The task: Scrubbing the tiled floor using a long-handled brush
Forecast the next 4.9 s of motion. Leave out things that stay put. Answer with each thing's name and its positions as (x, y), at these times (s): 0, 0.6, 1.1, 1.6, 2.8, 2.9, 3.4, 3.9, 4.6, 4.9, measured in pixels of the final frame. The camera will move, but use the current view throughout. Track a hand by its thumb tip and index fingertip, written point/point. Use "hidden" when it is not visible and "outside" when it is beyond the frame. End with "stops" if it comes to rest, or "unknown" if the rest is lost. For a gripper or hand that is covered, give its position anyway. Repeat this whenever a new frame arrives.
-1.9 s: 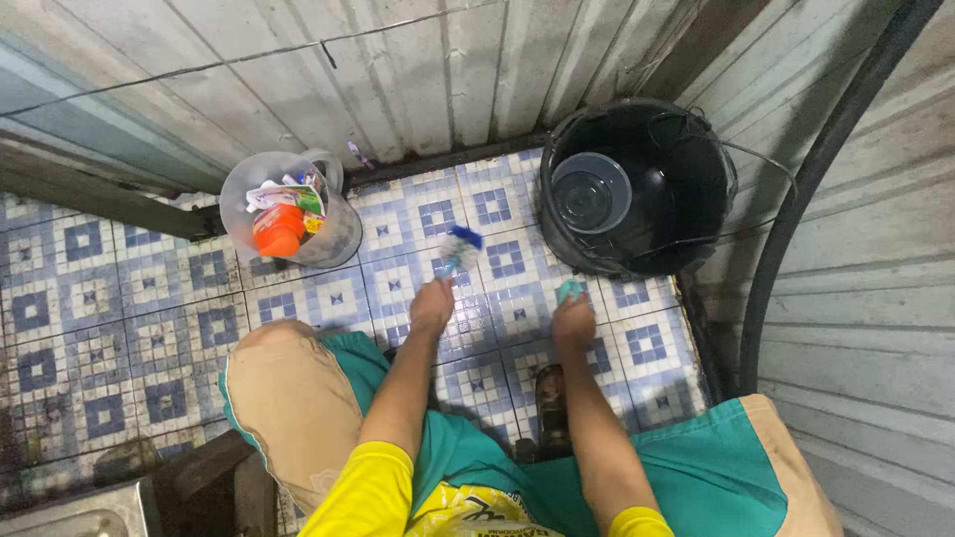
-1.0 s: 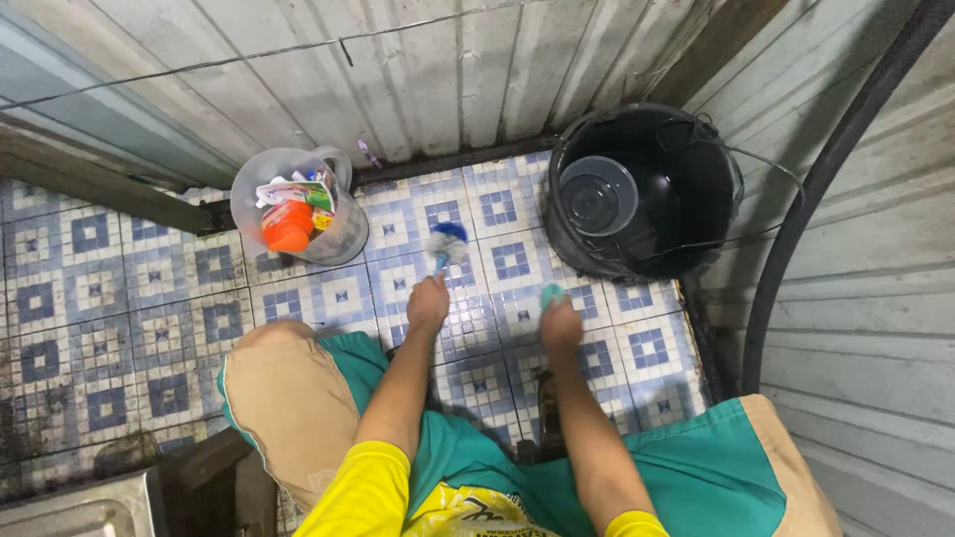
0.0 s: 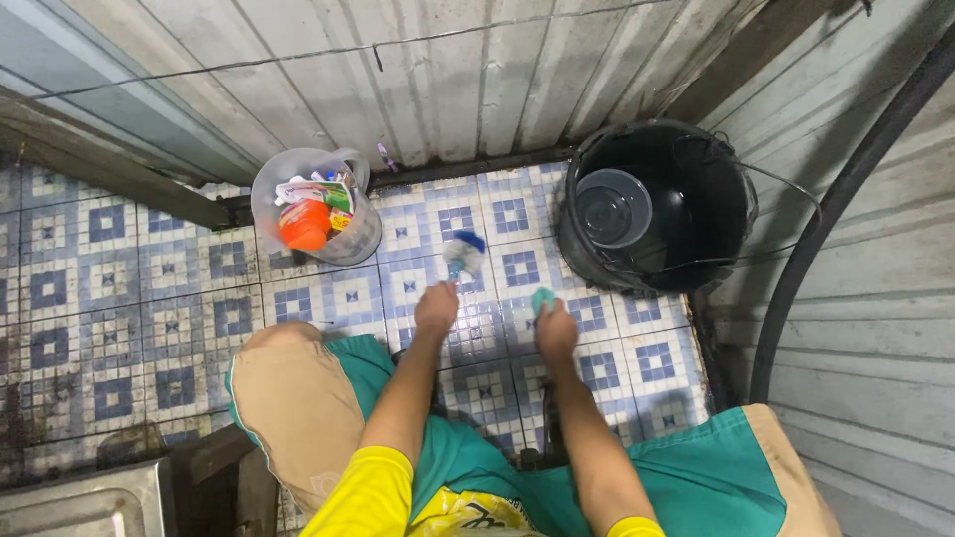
long-handled blue brush with blue and white bristles: (455, 272) (431, 267) (432, 269) (438, 270) (471, 278) (491, 287) (490, 285) (491, 285) (509, 291) (484, 276)
small teal hand scrub brush: (543, 301) (553, 297) (553, 297) (556, 302) (567, 312) (533, 314) (542, 316) (564, 318) (547, 319) (584, 317)
left hand: (455, 283)/(449, 300) (430, 278)/(425, 295) (431, 280)/(428, 299) (437, 282)/(432, 298) (467, 289)/(459, 302) (487, 296)/(476, 309) (487, 294)/(475, 308) (489, 295)/(476, 307) (501, 297)/(487, 306) (482, 287)/(473, 302)
right hand: (541, 306)/(548, 306) (555, 298)/(561, 302) (556, 298)/(561, 302) (556, 303)/(562, 307) (565, 318)/(571, 317) (530, 318)/(535, 317) (538, 322)/(545, 319) (560, 323)/(569, 320) (553, 323)/(559, 321) (579, 321)/(585, 323)

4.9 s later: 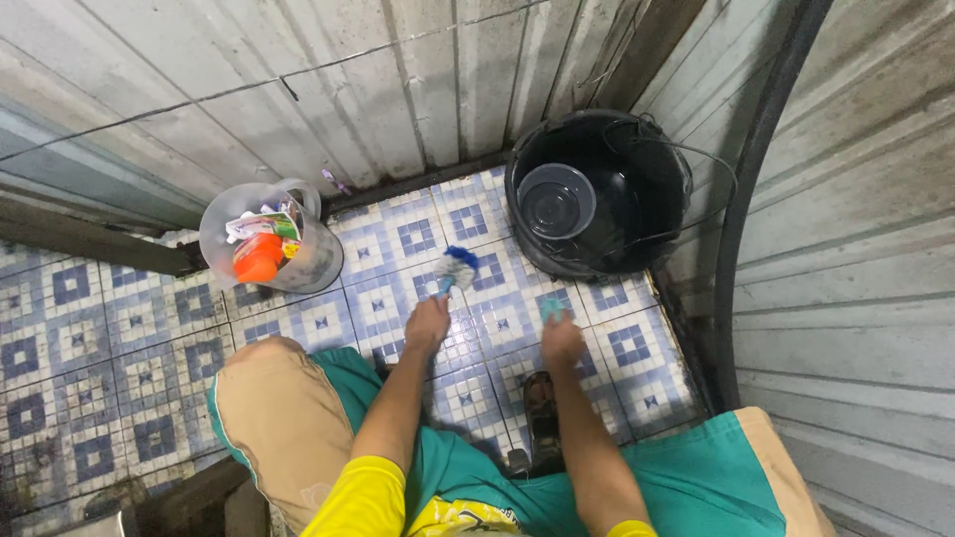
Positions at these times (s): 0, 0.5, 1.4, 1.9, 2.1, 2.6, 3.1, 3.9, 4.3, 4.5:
long-handled blue brush with blue and white bristles: (448, 283) (443, 283) (434, 284) (428, 285) (437, 291) (418, 285) (409, 283) (436, 287) (456, 292) (424, 280)
small teal hand scrub brush: (554, 310) (555, 310) (529, 308) (516, 305) (525, 304) (524, 300) (523, 297) (499, 313) (500, 318) (540, 309)
left hand: (445, 295)/(441, 310) (436, 294)/(439, 313) (432, 295)/(428, 311) (425, 292)/(421, 308) (433, 300)/(431, 316) (417, 299)/(418, 315) (405, 295)/(408, 312) (432, 299)/(429, 316) (448, 301)/(441, 315) (421, 291)/(420, 307)
right hand: (548, 316)/(555, 316) (552, 313)/(560, 317) (528, 312)/(535, 310) (512, 310)/(521, 308) (525, 305)/(532, 305) (520, 303)/(528, 306) (517, 297)/(525, 304) (495, 319)/(501, 317) (501, 321)/(506, 322) (538, 313)/(544, 315)

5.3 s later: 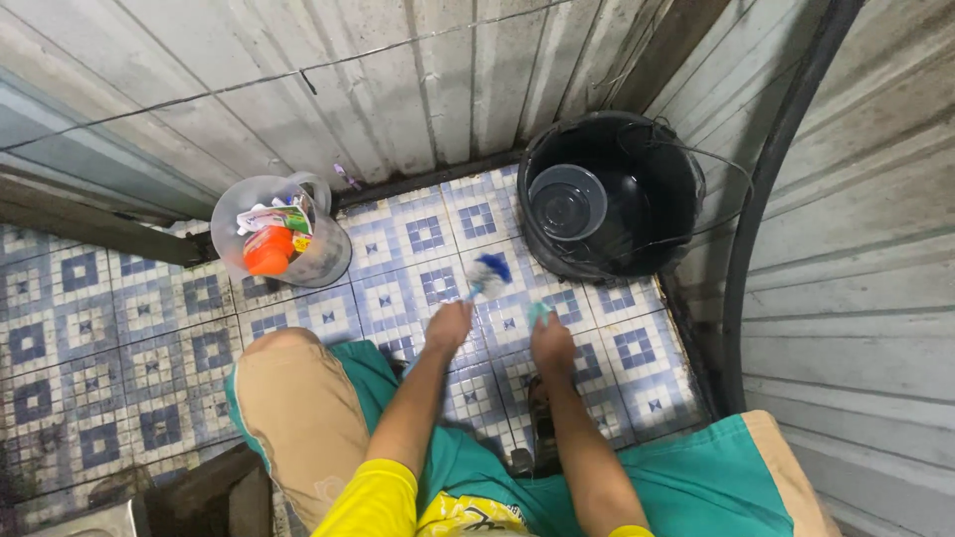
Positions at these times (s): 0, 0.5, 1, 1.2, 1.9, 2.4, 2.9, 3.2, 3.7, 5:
long-handled blue brush with blue and white bristles: (476, 289) (478, 288) (467, 287) (475, 289) (435, 281) (427, 283) (413, 283) (463, 295) (473, 296) (445, 281)
small teal hand scrub brush: (539, 315) (542, 315) (547, 311) (531, 314) (555, 304) (539, 304) (553, 300) (499, 312) (512, 316) (589, 321)
left hand: (470, 301)/(464, 317) (475, 300)/(465, 317) (465, 296)/(457, 311) (467, 301)/(460, 314) (430, 294)/(429, 310) (426, 295)/(422, 310) (412, 294)/(411, 311) (458, 304)/(450, 317) (467, 305)/(457, 316) (444, 292)/(438, 307)
right hand: (538, 319)/(545, 320) (539, 321)/(546, 323) (542, 316)/(548, 320) (530, 319)/(537, 317) (555, 305)/(563, 306) (540, 304)/(546, 308) (553, 298)/(558, 304) (496, 315)/(505, 314) (511, 318)/(520, 315) (590, 319)/(595, 323)

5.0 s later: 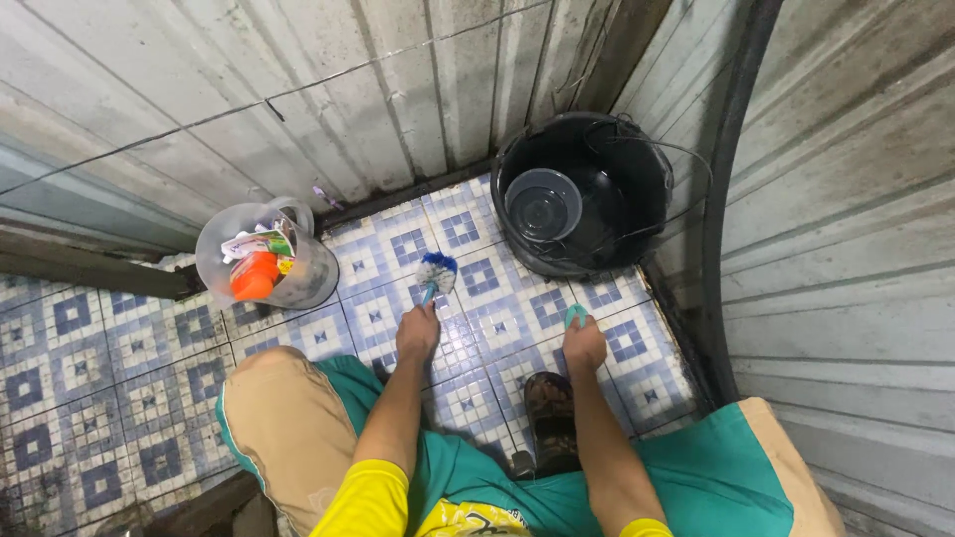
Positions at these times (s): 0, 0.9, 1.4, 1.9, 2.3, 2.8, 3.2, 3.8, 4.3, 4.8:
long-handled blue brush with blue and white bristles: (430, 291) (461, 293) (461, 294) (453, 296) (439, 294) (421, 294) (386, 298) (441, 292) (464, 282) (461, 272)
small teal hand scrub brush: (576, 318) (564, 321) (547, 317) (513, 318) (500, 317) (494, 317) (515, 312) (495, 325) stops
left hand: (429, 301)/(425, 317) (455, 304)/(448, 320) (455, 306)/(446, 320) (448, 312)/(442, 323) (436, 305)/(434, 322) (421, 309)/(424, 323) (388, 308)/(395, 321) (426, 277)/(437, 285) (460, 285)/(458, 294) (483, 301)/(483, 266)
right hand: (576, 316)/(582, 320) (561, 324)/(568, 326) (544, 320)/(551, 322) (512, 320)/(520, 318) (494, 320)/(503, 321) (488, 322)/(493, 322) (514, 311)/(521, 315) (494, 328)/(498, 307) (540, 284)/(534, 282) (543, 280)/(532, 276)

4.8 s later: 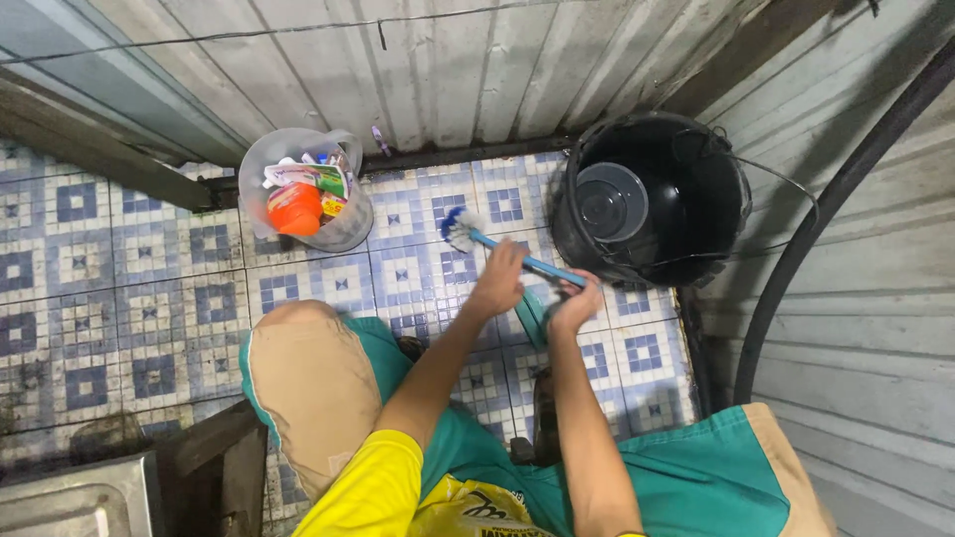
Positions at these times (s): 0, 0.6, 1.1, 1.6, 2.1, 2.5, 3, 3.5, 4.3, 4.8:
long-handled blue brush with blue and white bristles: (504, 251) (466, 238) (458, 236) (467, 240) (478, 243) (492, 246) (489, 243) (484, 238) (526, 252) (519, 244)
left hand: (521, 285)/(529, 250) (479, 253)/(483, 238) (467, 246)/(471, 218) (479, 258)/(478, 221) (488, 264)/(490, 228) (506, 268)/(509, 233) (503, 264)/(505, 229) (491, 258)/(499, 229) (536, 274)/(544, 252) (530, 266)/(539, 243)
right hand: (586, 278)/(575, 271) (537, 241)/(519, 240) (521, 248)/(509, 243) (532, 252)/(518, 250) (545, 263)/(524, 260) (566, 265)/(542, 258) (559, 257)/(526, 274) (548, 263)/(535, 267) (601, 282)/(585, 281) (596, 273)/(579, 279)

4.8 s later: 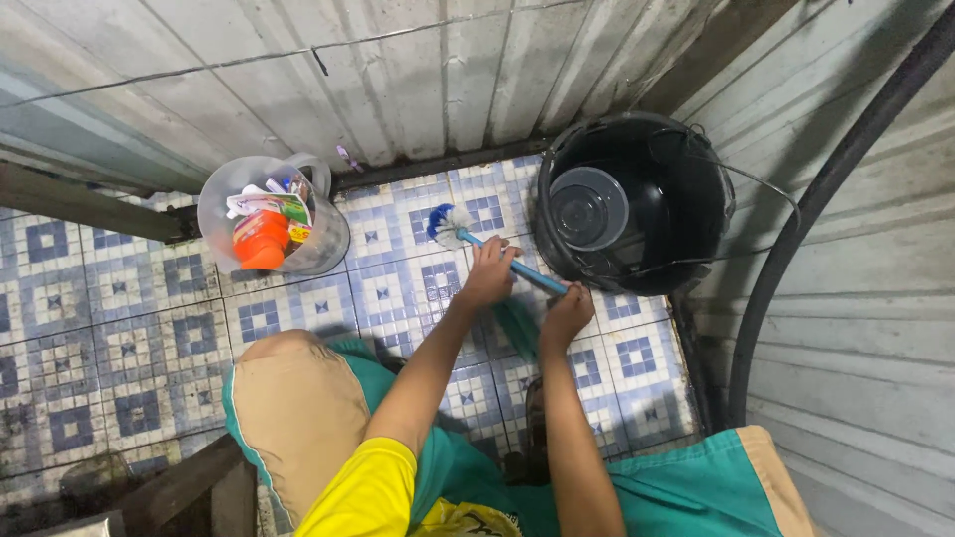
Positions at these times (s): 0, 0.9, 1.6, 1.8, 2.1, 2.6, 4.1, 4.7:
long-handled blue brush with blue and white bristles: (498, 257) (447, 236) (433, 238) (444, 241) (430, 238) (441, 252) (406, 286) (395, 288)
left hand: (513, 277)/(520, 253) (462, 251)/(470, 228) (451, 248)/(453, 228) (456, 255)/(462, 232) (445, 262)/(453, 229) (452, 275)/(462, 244) (410, 284)/(410, 271) (397, 287)/(399, 273)
right hand: (578, 283)/(561, 290) (520, 258)/(508, 260) (495, 262)/(488, 263) (522, 255)/(510, 254) (500, 264)/(499, 263) (513, 265)/(510, 274) (468, 250)/(460, 255) (451, 240)/(455, 247)

